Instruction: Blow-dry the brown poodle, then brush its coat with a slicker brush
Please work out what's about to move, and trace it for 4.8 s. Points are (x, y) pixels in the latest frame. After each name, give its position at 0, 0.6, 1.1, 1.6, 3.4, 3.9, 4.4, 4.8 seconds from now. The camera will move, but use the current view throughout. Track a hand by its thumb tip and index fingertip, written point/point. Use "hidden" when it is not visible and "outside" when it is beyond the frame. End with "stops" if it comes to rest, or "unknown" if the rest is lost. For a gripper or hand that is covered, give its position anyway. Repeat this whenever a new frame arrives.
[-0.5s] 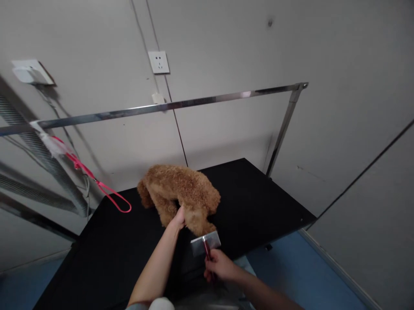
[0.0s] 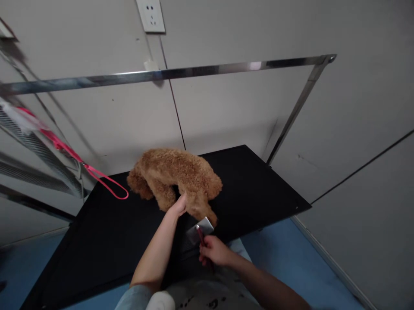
slicker brush with red handle: (201, 233) (207, 224) (204, 226) (208, 221) (197, 259) (189, 224) (200, 264) (212, 259)
brown poodle: (176, 175) (175, 174) (173, 173) (171, 172) (174, 183) stops
left hand: (191, 188)/(197, 191) (199, 198)/(201, 195) (200, 199)/(202, 197) (200, 202)/(201, 195) (184, 202)/(191, 204) unknown
right hand: (198, 246)/(201, 245) (200, 236)/(204, 236) (202, 240)/(203, 238) (207, 245)/(208, 241) (191, 258)/(194, 260) (182, 254)/(185, 251) (191, 269)/(196, 270) (205, 267)/(208, 268)

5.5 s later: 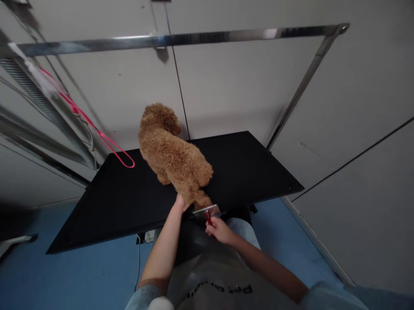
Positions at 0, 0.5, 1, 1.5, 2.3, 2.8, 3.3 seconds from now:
slicker brush with red handle: (208, 214) (205, 225) (204, 210) (211, 223) (205, 228) (205, 211) (203, 228)
left hand: (186, 182)/(192, 179) (185, 189)/(193, 189) (189, 191)/(194, 188) (194, 197)/(194, 193) (195, 198)/(196, 192) (197, 197)/(198, 192) (188, 181)/(183, 169)

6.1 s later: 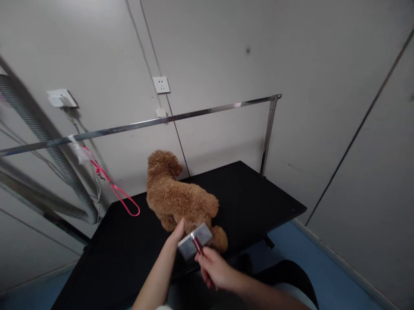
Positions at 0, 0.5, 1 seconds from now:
slicker brush with red handle: (197, 245) (199, 233) (226, 258)
right hand: (199, 248)/(198, 253) (200, 252)/(200, 259) (227, 253)/(227, 260)

